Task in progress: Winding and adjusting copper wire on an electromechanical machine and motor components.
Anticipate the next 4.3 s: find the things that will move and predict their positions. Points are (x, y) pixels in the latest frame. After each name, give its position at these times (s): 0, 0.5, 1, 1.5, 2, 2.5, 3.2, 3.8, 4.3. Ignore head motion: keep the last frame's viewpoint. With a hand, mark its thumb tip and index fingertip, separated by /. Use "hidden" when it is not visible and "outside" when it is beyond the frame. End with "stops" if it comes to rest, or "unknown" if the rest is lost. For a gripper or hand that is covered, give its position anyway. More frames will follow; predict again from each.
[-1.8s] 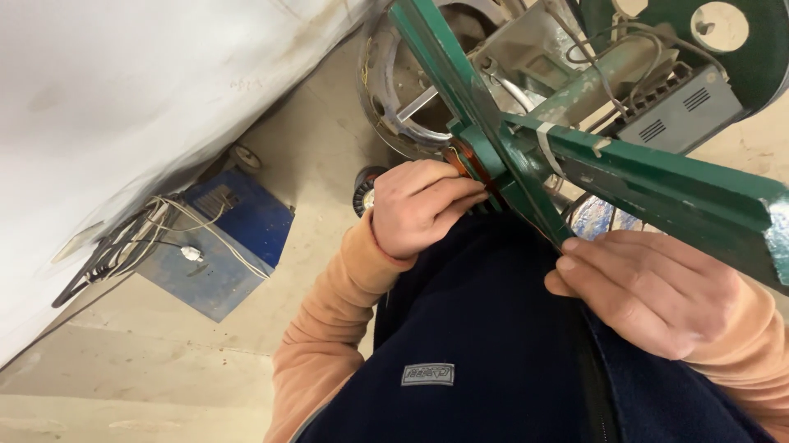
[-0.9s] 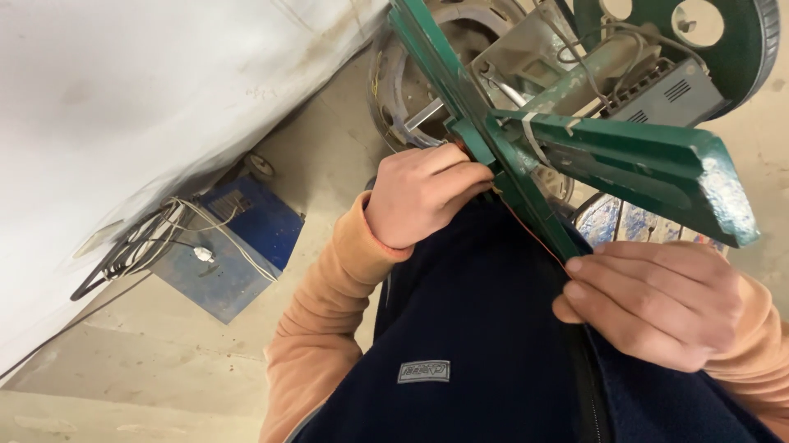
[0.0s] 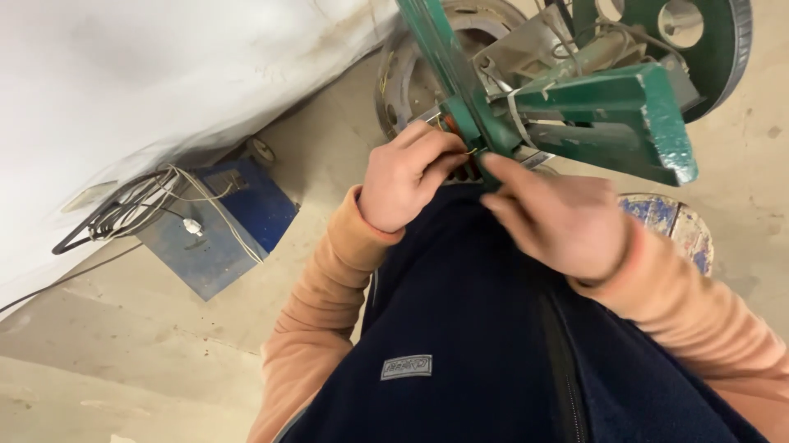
short yellow tie wire: (473, 151) (463, 155) (447, 155) (469, 158) (461, 168) (454, 172) (449, 165) (460, 160) (459, 162)
left hand: (459, 160)/(461, 148) (451, 164)/(456, 149) (398, 187)/(396, 179) (438, 174)/(451, 181) (453, 195)/(462, 182) (443, 194)/(451, 180) (434, 181)/(447, 173) (434, 163)/(443, 155) (424, 184)/(423, 171)
right hand: (498, 210)/(497, 165) (473, 161)/(479, 163) (492, 151)/(495, 144) (490, 167)/(493, 158) (470, 196)/(466, 176) (470, 182)/(466, 169) (457, 168)/(460, 153) (479, 165)/(492, 170) (496, 156)/(517, 190)

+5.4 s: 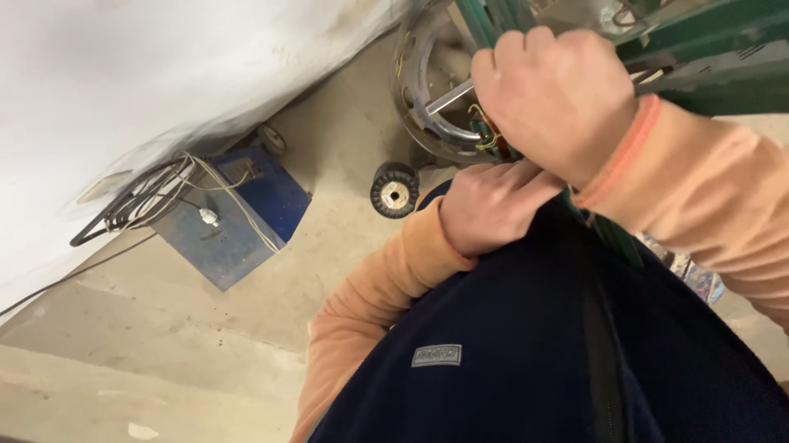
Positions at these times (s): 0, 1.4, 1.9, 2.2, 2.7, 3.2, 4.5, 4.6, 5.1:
short yellow tie wire: (493, 141) (550, 163) (523, 151) (522, 142) (517, 137) (524, 135) (533, 114) (533, 114) hidden
left hand: (546, 197)/(559, 176) (532, 174)/(546, 152) (511, 169)/(522, 159) (505, 166)/(513, 159) (504, 158)/(506, 152) (513, 161)/(509, 156) (522, 188)/(521, 166) (524, 231)/(525, 208) outside
right hand: (511, 88)/(518, 83) (557, 177)/(580, 180) (558, 158)/(541, 115) (540, 156)/(540, 140) (525, 134)/(530, 127) (535, 147)/(552, 156) (614, 173)/(596, 142) (657, 232)/(646, 210) outside

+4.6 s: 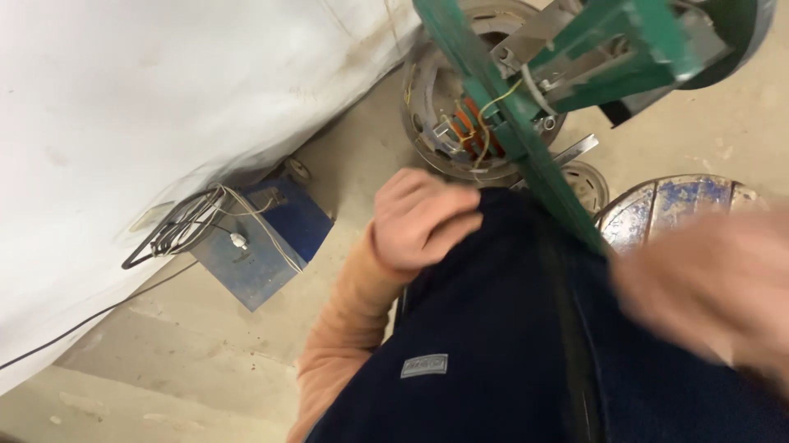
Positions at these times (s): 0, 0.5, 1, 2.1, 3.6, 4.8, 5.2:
green winding frame with copper coils: (512, 98) (512, 98) (512, 98) (512, 98) (546, 141) (582, 147) (546, 128)
short yellow tie wire: hidden hidden outside (660, 280) (656, 230) (603, 255) (595, 248)
left hand: (483, 222)/(476, 199) outside outside (544, 230)/(550, 219) (539, 243)/(546, 227) (637, 278)/(649, 228) (562, 264)/(563, 251)
right hand: (577, 208)/(562, 189) outside outside (635, 299)/(643, 301) (694, 219)/(676, 221) (639, 261)/(644, 256) (628, 263)/(638, 248)

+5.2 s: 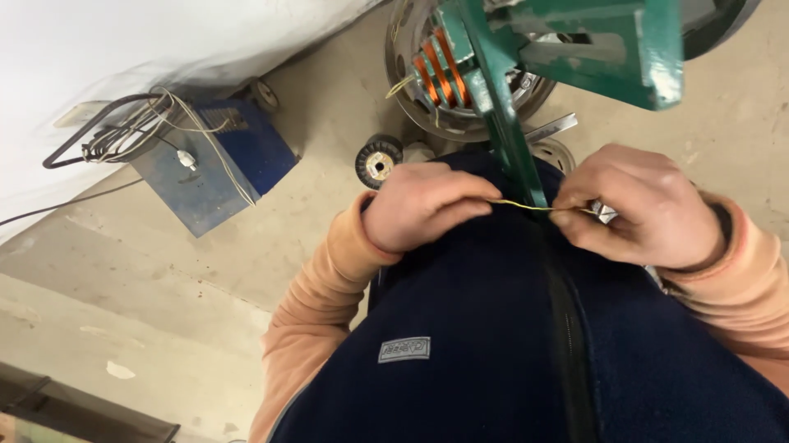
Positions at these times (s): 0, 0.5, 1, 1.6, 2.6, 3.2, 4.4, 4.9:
green winding frame with copper coils: (496, 52) (477, 46) (468, 29) (473, 25) stops
short yellow tie wire: (530, 207) (490, 205) (481, 127) (485, 119) (466, 113) (443, 117) (440, 124) (434, 121)
left hand: (489, 213)/(493, 199) (456, 206)/(464, 183) (403, 118)/(408, 107) (418, 98)/(426, 83) (424, 103)/(437, 107) (394, 128)/(405, 127) (414, 114)/(413, 104) (413, 114)/(409, 100)
right hand: (552, 220)/(563, 205) (493, 207)/(497, 190) (479, 123)/(482, 112) (467, 97)/(463, 88) (454, 102)/(463, 99) (448, 99)/(462, 106) (431, 112)/(436, 96) (426, 101)/(419, 79)

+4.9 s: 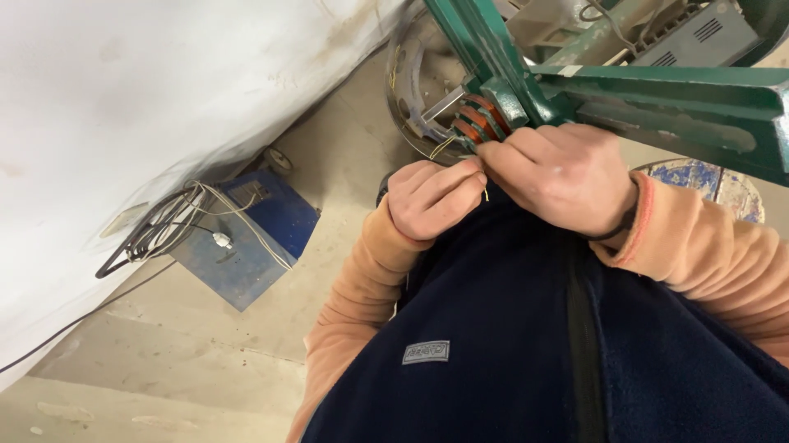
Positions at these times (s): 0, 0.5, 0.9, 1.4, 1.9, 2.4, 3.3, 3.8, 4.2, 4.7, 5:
short yellow tie wire: (482, 175) (488, 159) (480, 158) (477, 174) (473, 168) (467, 165) (480, 154) (465, 164) hidden hidden hidden
thin yellow wire piece: hidden hidden hidden hidden hidden hidden hidden hidden hidden (703, 298) (685, 276)
left hand: (478, 182)/(480, 176) (447, 179)/(442, 173) (453, 177)/(448, 167) (478, 193)/(478, 180) (471, 190)/(470, 181) (466, 181)/(469, 179) (456, 166)/(452, 161) (468, 207)/(467, 194) (499, 242)/(501, 234) (553, 268)/(551, 264) (555, 271)/(554, 266)
right hand: (491, 170)/(484, 153) (538, 147)/(554, 163) (540, 152)/(560, 166) (484, 208)/(507, 203) (499, 184)/(488, 167) (484, 169)/(491, 159) (530, 154)/(549, 173) (560, 210)/(546, 193) (756, 278)/(745, 270) (698, 321)/(698, 313) (687, 287)/(691, 280)

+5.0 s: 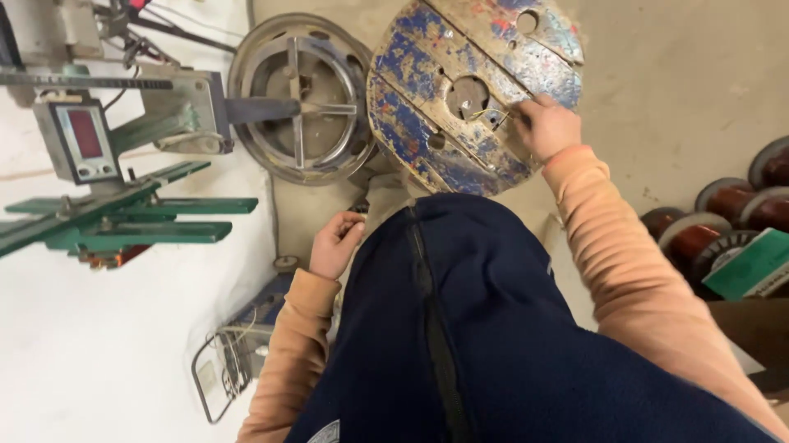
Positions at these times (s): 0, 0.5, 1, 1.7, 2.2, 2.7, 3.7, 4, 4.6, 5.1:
thin yellow wire piece: (505, 113) (481, 106) (412, 188) (446, 184) (535, 203) (531, 216) (500, 163) (479, 164) stops
left hand: (365, 228)/(367, 223) (402, 221)/(401, 212) (412, 173)/(438, 165) (442, 189)/(451, 174) (546, 235)/(566, 194) (524, 249)/(565, 200) (484, 170)/(503, 136) (467, 132)/(494, 132) (475, 152)/(498, 160) (475, 155)/(486, 162)
right hand: (514, 121)/(513, 110) (480, 116)/(478, 110) (413, 195)/(416, 184) (456, 198)/(451, 193) (536, 206)/(527, 206) (528, 232)/(538, 228) (508, 186)/(514, 193) (490, 208)/(503, 197) (667, 189)/(655, 166) outside

